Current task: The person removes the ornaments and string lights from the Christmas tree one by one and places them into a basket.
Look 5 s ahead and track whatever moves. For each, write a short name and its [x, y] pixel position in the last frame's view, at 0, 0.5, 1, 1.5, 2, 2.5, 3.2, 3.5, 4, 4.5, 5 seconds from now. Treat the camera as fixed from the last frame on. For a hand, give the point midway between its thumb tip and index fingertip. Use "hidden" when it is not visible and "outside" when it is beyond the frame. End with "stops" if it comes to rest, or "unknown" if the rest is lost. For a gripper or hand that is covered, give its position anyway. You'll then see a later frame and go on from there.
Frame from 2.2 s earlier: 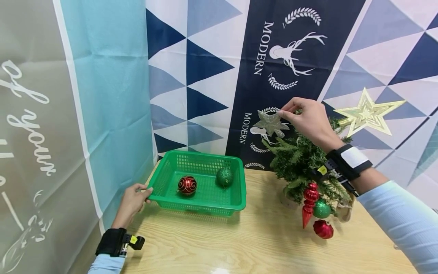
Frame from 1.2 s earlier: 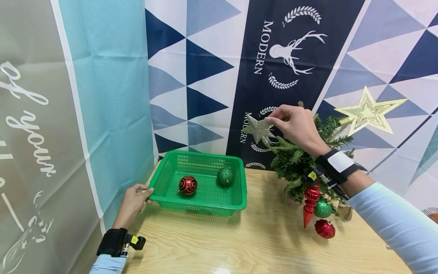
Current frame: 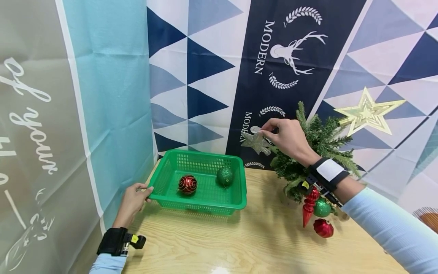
small glittery silver star ornament: [257, 142] [255, 147] [254, 150] [254, 152] [252, 154] [252, 156] [249, 161] [248, 164] [245, 167] [239, 172] [233, 177]
right hand: [268, 132] [266, 137] [265, 141] [263, 143] [261, 145] [263, 147] [259, 152] [257, 155] [254, 159] [248, 164] [242, 169]

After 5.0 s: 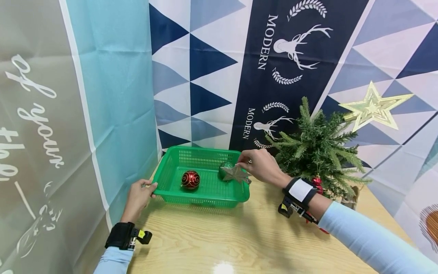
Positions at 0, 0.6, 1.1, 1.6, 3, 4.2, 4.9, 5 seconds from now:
small glittery silver star ornament: [235, 174] [230, 180] [226, 186] [223, 190] [213, 194] stops
right hand: [245, 165] [239, 172] [234, 180] [232, 185] [371, 110] [403, 129] [404, 129] [408, 128]

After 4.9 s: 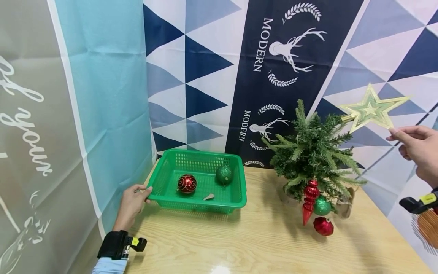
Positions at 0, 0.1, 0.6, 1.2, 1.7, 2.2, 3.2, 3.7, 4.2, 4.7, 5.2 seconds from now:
large gold star tree topper: [371, 110] [374, 108] [393, 100] [356, 98] [326, 106] [298, 113] [268, 134] [260, 140] [255, 143] [251, 146] [246, 148]
right hand: [398, 130] [401, 130] [420, 123] [388, 122] [360, 126] [331, 130] [305, 145] [296, 151] [289, 153] [284, 155] [280, 156]

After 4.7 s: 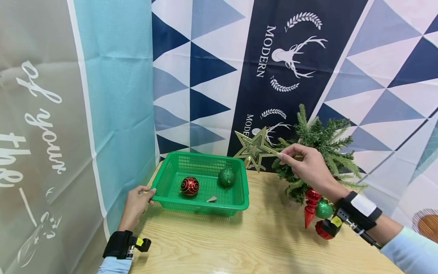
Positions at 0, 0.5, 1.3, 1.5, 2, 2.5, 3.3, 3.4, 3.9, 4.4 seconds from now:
large gold star tree topper: [255, 148] [248, 150] [246, 154] [242, 154] [239, 160] [233, 164] [220, 174] [220, 176] [216, 183] [210, 188]
right hand: [286, 158] [282, 159] [278, 162] [277, 162] [273, 166] [269, 169] [257, 176] [256, 177] [248, 183] [240, 188]

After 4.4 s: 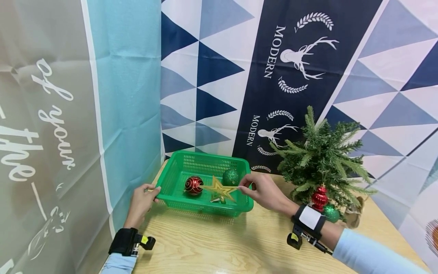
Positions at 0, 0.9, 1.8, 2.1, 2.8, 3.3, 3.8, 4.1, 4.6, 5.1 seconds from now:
large gold star tree topper: [219, 190] [196, 186] stops
long red finial ornament: [320, 199] [320, 199] [320, 199] [320, 199] [326, 206] [321, 208] [324, 200] [323, 195] [326, 200] [328, 208]
right hand: [246, 190] [234, 191] [319, 171] [336, 169] [337, 173] [339, 179] [343, 169] [341, 172] [346, 173] [347, 175]

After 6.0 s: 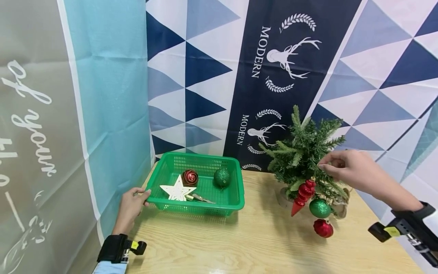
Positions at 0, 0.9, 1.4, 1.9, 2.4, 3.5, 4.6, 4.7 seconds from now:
long red finial ornament: [303, 196] [300, 201] [269, 181] [266, 194] [272, 198] [249, 182] [240, 187] [239, 187]
right hand: [327, 167] [308, 165] [297, 165] [290, 167] [285, 166] [272, 162] [257, 160] [257, 160]

